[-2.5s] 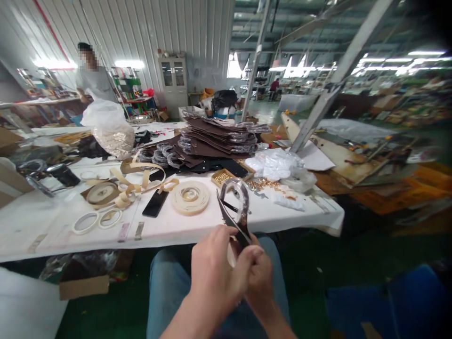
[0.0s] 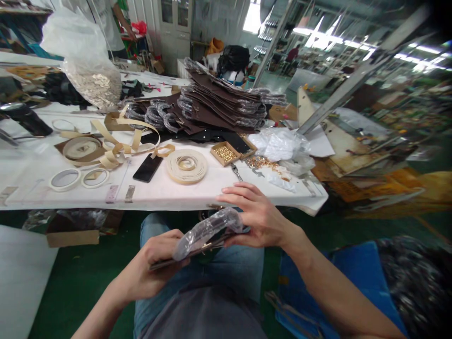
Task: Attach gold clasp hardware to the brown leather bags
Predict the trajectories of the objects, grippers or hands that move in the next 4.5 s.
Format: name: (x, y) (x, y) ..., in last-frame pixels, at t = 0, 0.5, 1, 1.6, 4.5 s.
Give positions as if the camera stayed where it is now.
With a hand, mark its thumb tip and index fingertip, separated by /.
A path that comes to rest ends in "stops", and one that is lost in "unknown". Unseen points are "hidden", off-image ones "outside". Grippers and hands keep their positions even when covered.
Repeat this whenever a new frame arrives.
brown leather bag with beige lining: (205, 247) (196, 230) (195, 186) (196, 197) (192, 199)
left hand: (191, 263)/(199, 264) (185, 235)/(189, 232) unknown
right hand: (228, 249)/(230, 232) (210, 219)/(211, 213) (197, 153)/(203, 150) (197, 166)/(203, 164) (258, 146)/(257, 147)

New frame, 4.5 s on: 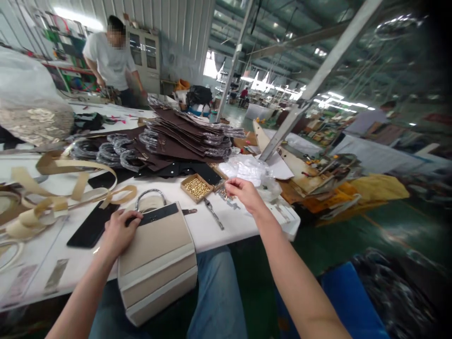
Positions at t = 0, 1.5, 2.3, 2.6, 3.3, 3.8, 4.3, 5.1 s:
brown leather bag with beige lining: (157, 259) (156, 255) (153, 255) (155, 255) (155, 255) (157, 250) (157, 250) (148, 245)
dark metal hand tool: (214, 214) (214, 214) (214, 214) (214, 214) (214, 214) (208, 206) (193, 210) (151, 204)
small silver backing plate: (225, 185) (150, 219) (149, 219) (151, 218) (150, 219) (153, 218) (153, 218) (152, 214)
left hand: (137, 218)/(140, 215) (148, 220)/(139, 218) (146, 220)/(139, 217) stops
right hand: (225, 185)/(225, 184) (155, 214)/(147, 217) (157, 220)/(147, 224) (156, 220)/(148, 225) (158, 222)/(147, 224) (201, 205)/(209, 199) (192, 183)/(195, 198) (132, 191)/(146, 207)

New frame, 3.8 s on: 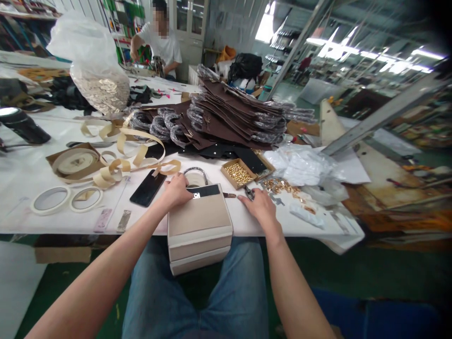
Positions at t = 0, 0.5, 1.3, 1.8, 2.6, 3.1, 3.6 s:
brown leather bag with beige lining: (199, 225) (199, 224) (192, 218) stops
dark metal hand tool: (249, 195) (243, 198) (200, 182) (207, 183) (207, 184) (198, 177) (199, 180)
right hand: (243, 193)/(252, 188) (252, 169)/(249, 185) (187, 167)/(196, 184) (198, 166)/(205, 184) (206, 159)/(212, 178) (185, 159)/(196, 176) (183, 150)/(194, 162)

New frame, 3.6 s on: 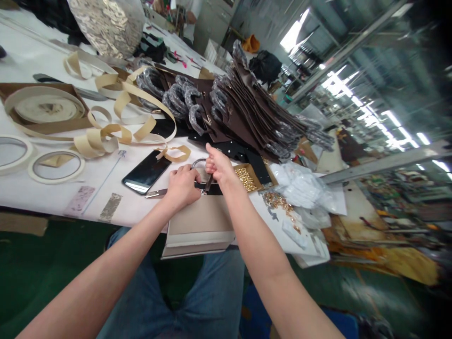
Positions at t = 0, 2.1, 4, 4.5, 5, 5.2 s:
brown leather bag with beige lining: (198, 221) (196, 223) (190, 226) (196, 223) (204, 221) (204, 222)
dark metal hand tool: (210, 177) hidden (212, 189) (225, 190) (267, 193) (265, 199)

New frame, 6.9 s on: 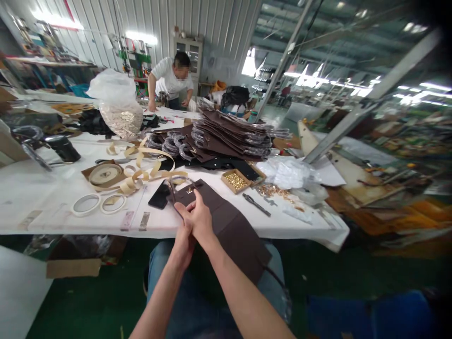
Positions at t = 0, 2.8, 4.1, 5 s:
brown leather bag with beige lining: (225, 231) (211, 224) stops
small gold clasp fitting: hidden hidden (314, 211) (306, 204)
left hand: (188, 219)/(202, 211) (191, 193)/(188, 192) (191, 197)/(187, 195) unknown
right hand: (179, 204)/(194, 190) (304, 207)/(302, 206) (313, 210)/(314, 211) (309, 204)/(309, 203)

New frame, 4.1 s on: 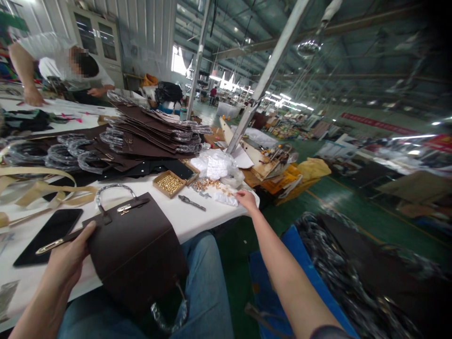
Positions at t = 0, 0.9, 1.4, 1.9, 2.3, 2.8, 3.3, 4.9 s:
brown leather bag with beige lining: (136, 252) (131, 257) (127, 260) (112, 273) (111, 275) (108, 275) (114, 278) (108, 259)
small gold clasp fitting: (236, 194) (225, 193) (116, 232) (86, 242) (81, 246) (80, 245) (85, 246) hidden
right hand: (235, 193)/(236, 194) (225, 193)/(227, 190) (118, 236)/(122, 226) (86, 242)/(86, 235) (86, 245)/(81, 245) (86, 245)/(80, 247) (91, 246)/(81, 253) (214, 189)/(217, 189)

